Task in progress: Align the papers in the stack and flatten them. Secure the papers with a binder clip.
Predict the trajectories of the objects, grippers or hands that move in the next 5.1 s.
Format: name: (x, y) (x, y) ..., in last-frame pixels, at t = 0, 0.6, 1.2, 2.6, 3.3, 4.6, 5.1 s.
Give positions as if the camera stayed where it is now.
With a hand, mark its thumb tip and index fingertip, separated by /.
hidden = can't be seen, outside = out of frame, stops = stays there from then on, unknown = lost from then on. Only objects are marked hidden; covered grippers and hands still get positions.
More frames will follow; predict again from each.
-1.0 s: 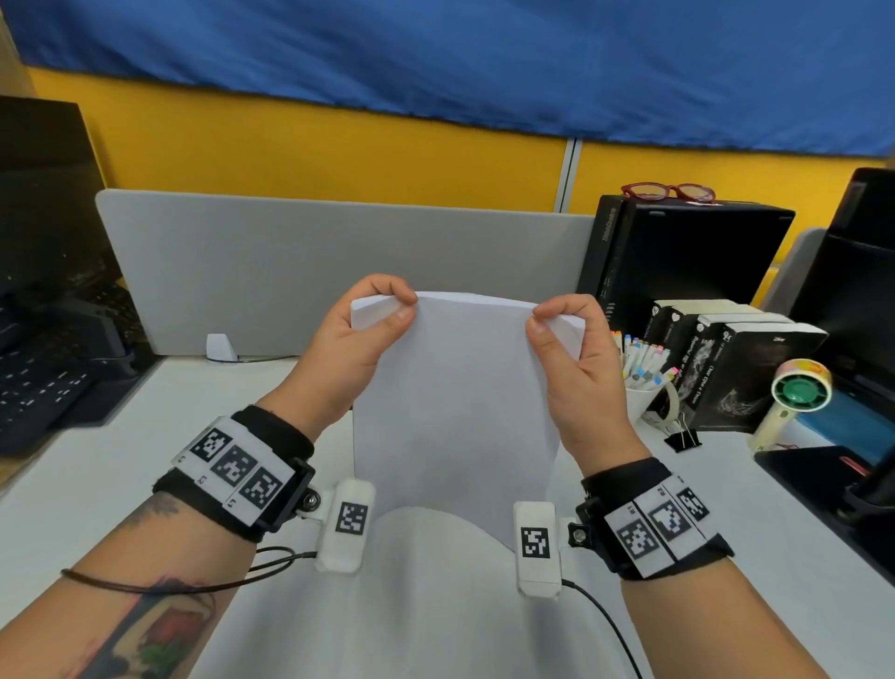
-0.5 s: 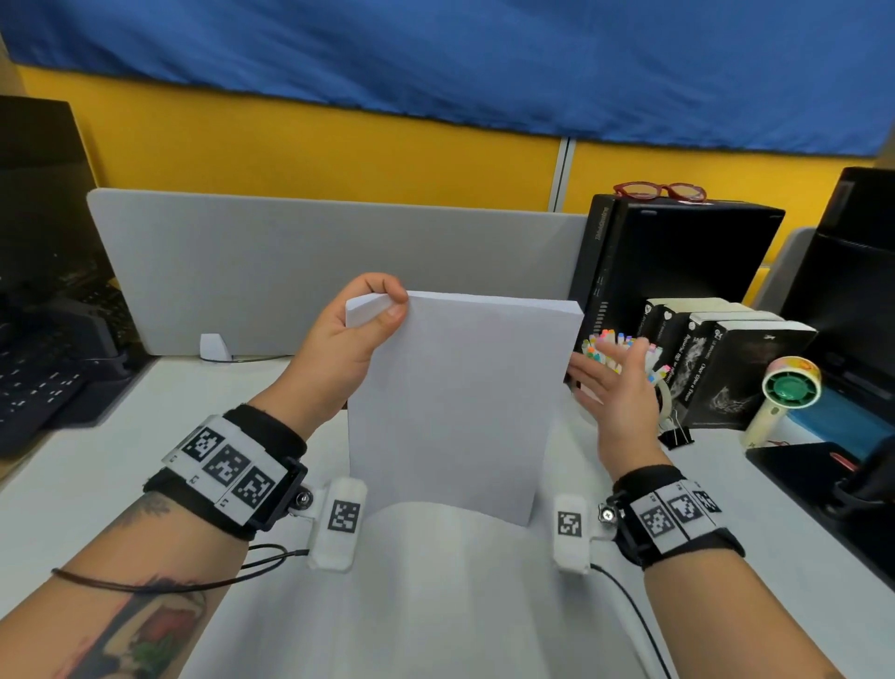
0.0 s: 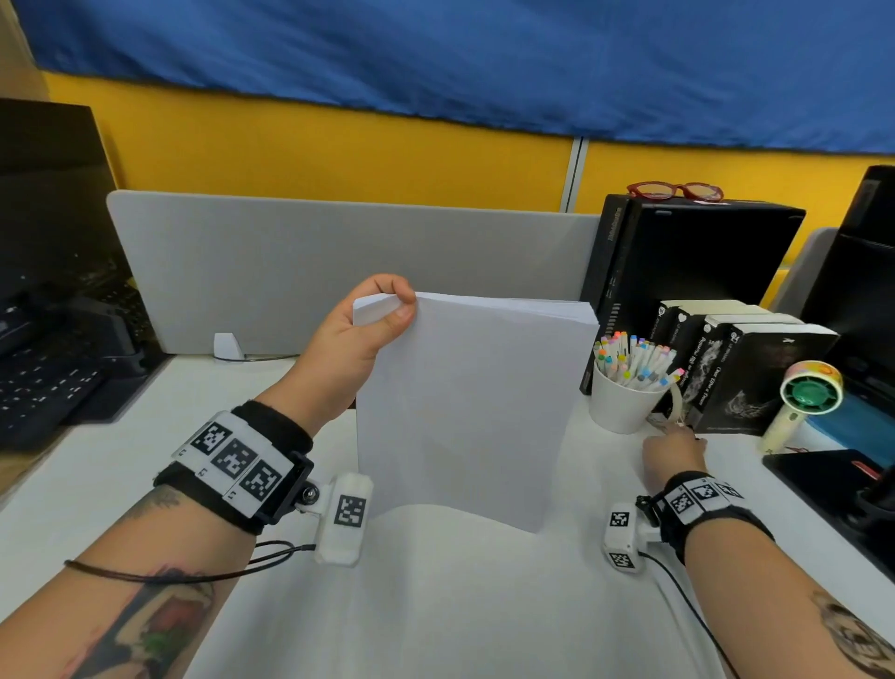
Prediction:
stack of white paper: (466, 407) (467, 409) (467, 410) (449, 400) (434, 405) (450, 415) (452, 408)
black binder clip: hidden hidden (616, 275) (411, 258) (398, 279) (443, 312) (441, 293)
left hand: (413, 300)/(411, 303) (413, 305)/(409, 305) (414, 307)/(409, 307) (422, 326)/(430, 307) (433, 327)/(440, 321) (411, 330)/(414, 323) (417, 341)/(409, 317)
right hand: (657, 448)/(671, 439) (646, 453)/(673, 444) (611, 283)/(641, 253) (433, 178)/(439, 201) (454, 178)/(455, 251) (570, 226)/(529, 290) (497, 341)/(525, 316)

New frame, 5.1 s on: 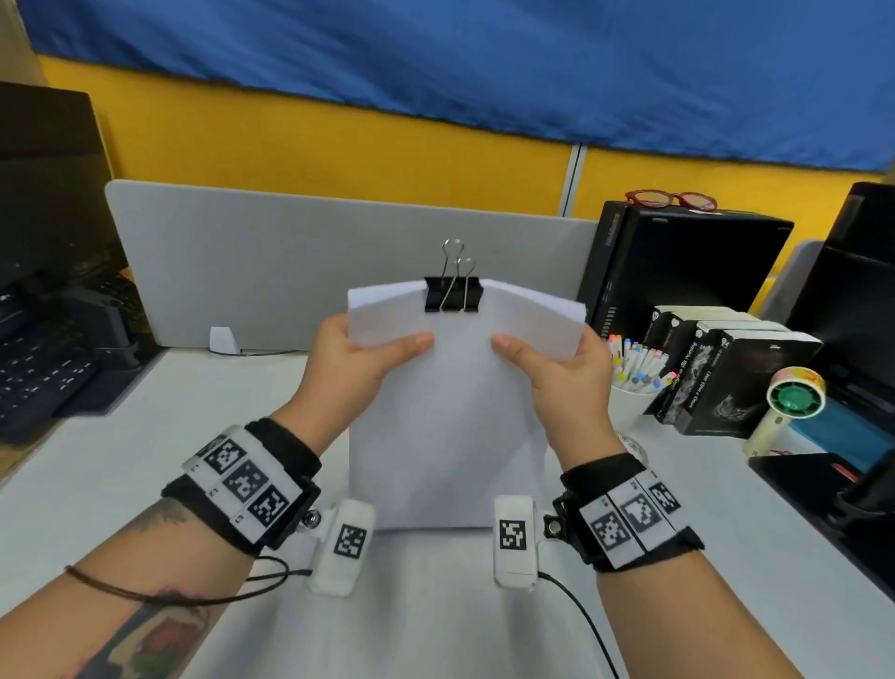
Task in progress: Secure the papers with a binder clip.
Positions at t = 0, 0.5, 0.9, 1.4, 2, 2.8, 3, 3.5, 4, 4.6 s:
stack of white paper: (456, 406) (448, 402) (445, 404) (445, 405) (447, 409) (449, 409) (452, 413) (474, 385) (582, 579) (741, 614)
black binder clip: (453, 293) (449, 305) (449, 312) (450, 314) (465, 311) (471, 314) (475, 313) (466, 264) (515, 467) (671, 487)
left hand: (422, 339)/(416, 316) (421, 349)/(413, 322) (419, 353)/(415, 324) (417, 356)/(416, 326) (418, 352)/(413, 323) (424, 384)/(413, 341) (418, 432)/(418, 395) (446, 404)/(441, 384) (508, 585)/(465, 509) (663, 602)/(622, 495)
right hand: (501, 341)/(529, 318) (468, 282)/(517, 221) (420, 291)/(429, 281) (428, 292)/(446, 264) (441, 267)/(460, 275) (457, 373)/(472, 341) (458, 369)/(480, 336) (528, 436)/(529, 412) (643, 596)/(636, 552) (826, 654)/(871, 641)

